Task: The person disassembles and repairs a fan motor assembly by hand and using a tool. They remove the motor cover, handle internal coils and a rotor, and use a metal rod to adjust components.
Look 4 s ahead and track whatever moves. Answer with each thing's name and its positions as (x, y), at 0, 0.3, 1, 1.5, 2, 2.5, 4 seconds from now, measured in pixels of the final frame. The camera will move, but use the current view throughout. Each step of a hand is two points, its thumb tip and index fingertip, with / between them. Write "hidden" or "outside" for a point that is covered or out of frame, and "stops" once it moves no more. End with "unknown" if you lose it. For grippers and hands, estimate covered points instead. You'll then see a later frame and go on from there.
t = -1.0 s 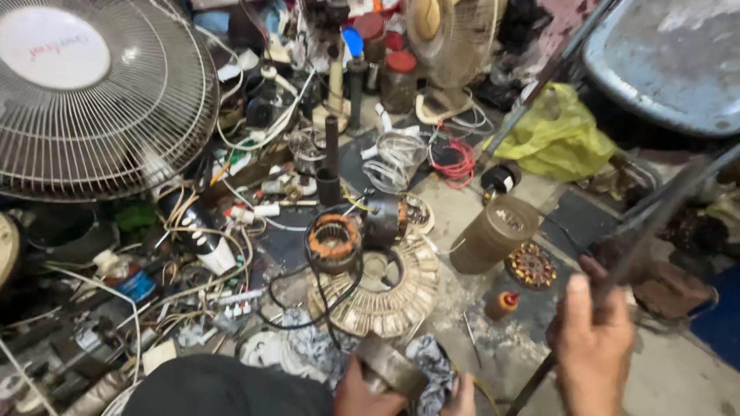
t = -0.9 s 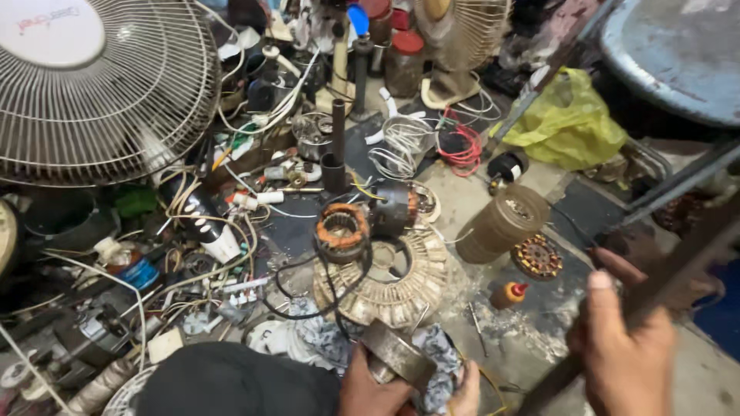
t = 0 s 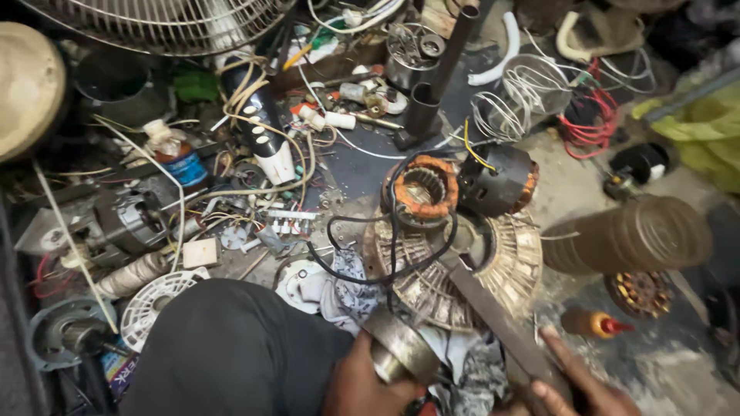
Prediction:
long flat metal file: (504, 326) (491, 348) (459, 321) (445, 298) (517, 345) (472, 376) (467, 328)
cylindrical metal rotor: (399, 347) (404, 349) (403, 350) (425, 370) (403, 343) (404, 339) (415, 334)
left hand: (418, 381)/(389, 312) (420, 384)/(389, 329) (428, 376)/(395, 326) (417, 395)/(398, 349) (416, 372)/(386, 322) (402, 375)/(382, 346) (423, 371)/(406, 361)
right hand: (543, 384)/(554, 340) (532, 406)/(522, 363) (501, 380)/(494, 332) (478, 357)/(476, 311) (532, 393)/(545, 354) (492, 390)/(538, 372) (477, 392)/(505, 369)

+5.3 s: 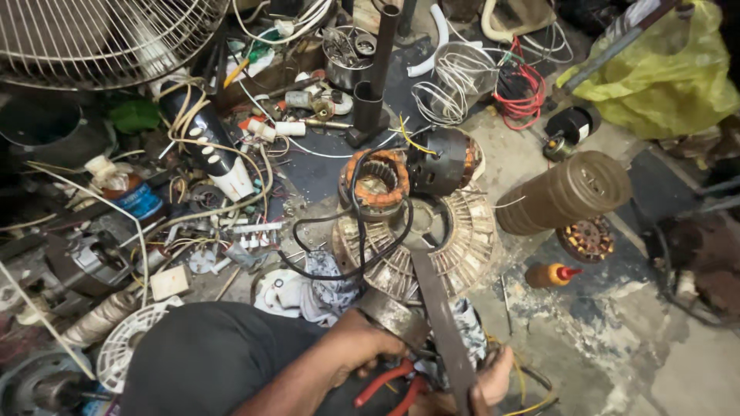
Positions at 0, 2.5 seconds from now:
left hand: (402, 346)/(393, 337) (401, 354)/(399, 353)

